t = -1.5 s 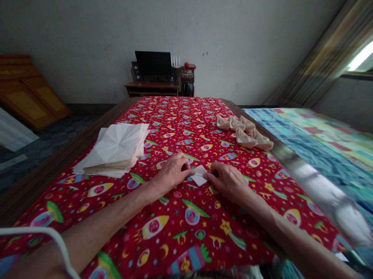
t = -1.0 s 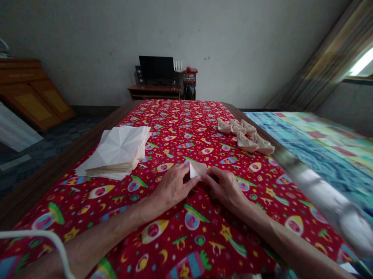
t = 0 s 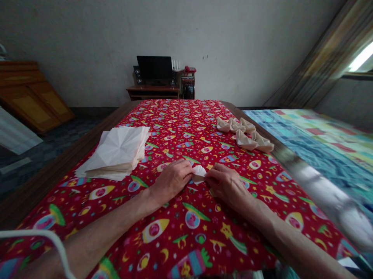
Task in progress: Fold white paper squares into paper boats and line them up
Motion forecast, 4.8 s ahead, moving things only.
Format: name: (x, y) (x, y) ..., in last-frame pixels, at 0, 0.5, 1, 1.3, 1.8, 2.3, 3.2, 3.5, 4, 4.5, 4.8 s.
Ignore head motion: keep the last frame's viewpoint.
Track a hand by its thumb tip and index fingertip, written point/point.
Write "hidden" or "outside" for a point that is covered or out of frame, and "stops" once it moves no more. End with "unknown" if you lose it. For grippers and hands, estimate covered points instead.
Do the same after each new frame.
white paper boat: (199, 174) (198, 176) (198, 176) (198, 176) (198, 176) (198, 175) (202, 181) (202, 180) (203, 168) (201, 166) (202, 169)
left hand: (194, 174)/(194, 177) (196, 172)/(192, 175) (196, 170)/(189, 174) (201, 171)/(189, 174) (199, 171)/(188, 174) (190, 169)/(188, 169) (204, 172)/(205, 171) (201, 169)/(202, 172) (194, 159)/(194, 163) (184, 159)/(184, 162) (186, 165)/(194, 160)
right hand: (209, 179)/(208, 184) (206, 174)/(209, 182) (203, 174)/(209, 180) (201, 172)/(207, 178) (201, 173)/(207, 177) (206, 176)/(212, 179) (204, 171)/(206, 177) (206, 169)/(208, 176) (216, 161)/(215, 168) (219, 162)/(219, 169) (219, 166)/(219, 171)

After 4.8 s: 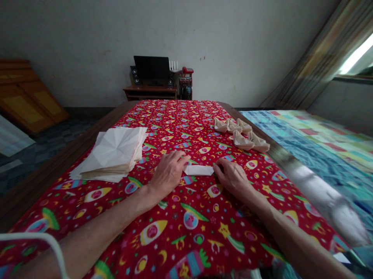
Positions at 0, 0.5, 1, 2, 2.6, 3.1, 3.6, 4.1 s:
left hand: (183, 166)/(191, 161) (203, 188)/(209, 174) (197, 188)/(203, 175) (184, 167)/(187, 162) (185, 163)/(185, 149) (192, 164)/(194, 164) (191, 167)/(196, 164) (198, 166)/(200, 154)
right hand: (215, 166)/(216, 171) (214, 173)/(208, 169) (211, 193)/(203, 176) (215, 172)/(215, 173) (212, 170)/(213, 174) (203, 177)/(206, 180) (198, 166)/(203, 173) (201, 169)/(203, 174)

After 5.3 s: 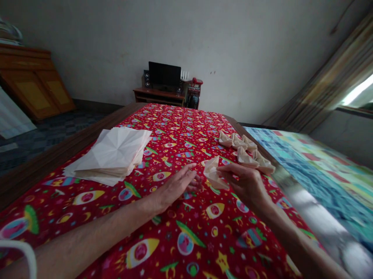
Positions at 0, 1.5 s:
white paper boat: (215, 174) (250, 158)
left hand: (197, 171)/(198, 165) (196, 185)/(204, 183)
right hand: (223, 171)/(219, 172) (250, 152)/(249, 153)

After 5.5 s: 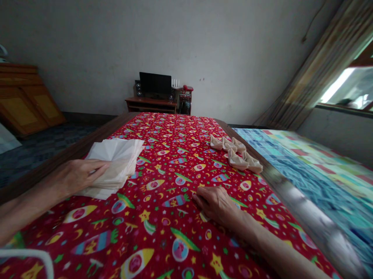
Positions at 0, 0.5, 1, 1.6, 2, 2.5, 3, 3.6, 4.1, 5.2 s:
creased white paper square: hidden (169, 168) (188, 180) (190, 192) (190, 188) (189, 185) stops
right hand: (196, 197)/(202, 204) (199, 194)/(194, 179) (206, 196)/(201, 196) (214, 207)/(208, 208) (210, 192)/(212, 197) (204, 181)/(210, 189) (203, 178)/(207, 183) (202, 177)/(206, 183) (204, 181)/(202, 173) (210, 223)/(204, 197)

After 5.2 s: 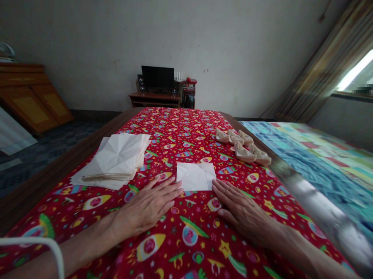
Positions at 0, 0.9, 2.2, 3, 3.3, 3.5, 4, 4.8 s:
left hand: (173, 204)/(185, 193) (187, 183)/(189, 167) (179, 185)/(188, 174) (187, 193)/(196, 189) (186, 180)/(187, 184) (186, 176)/(186, 179) (185, 175)/(189, 166) (198, 195)/(205, 183)
right hand: (218, 213)/(212, 189) (209, 186)/(207, 169) (207, 184)/(200, 184) (216, 193)/(208, 194) (213, 187)/(212, 192) (212, 182)/(215, 190) (211, 179)/(215, 187) (211, 178)/(216, 187)

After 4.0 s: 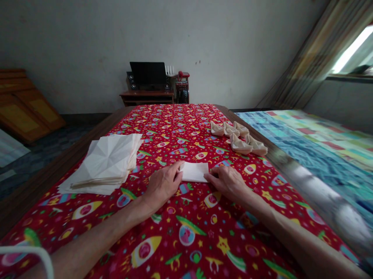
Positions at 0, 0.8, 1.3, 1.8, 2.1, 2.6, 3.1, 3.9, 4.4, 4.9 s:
left hand: (180, 173)/(184, 163) (194, 192)/(201, 179) (194, 193)/(201, 180) (194, 193)/(201, 181) (194, 193)/(202, 181) (194, 194)/(200, 182) (179, 192)/(187, 182) (181, 190)/(188, 182) (194, 184)/(200, 180) (194, 185)/(199, 180)
right hand: (207, 175)/(212, 181) (207, 174)/(213, 181) (207, 173)/(213, 179) (207, 173)/(213, 179) (208, 174)/(210, 173) (204, 207)/(197, 184) (215, 198)/(205, 186) (212, 178)/(208, 179) (206, 176)/(215, 191) (212, 176)/(216, 191)

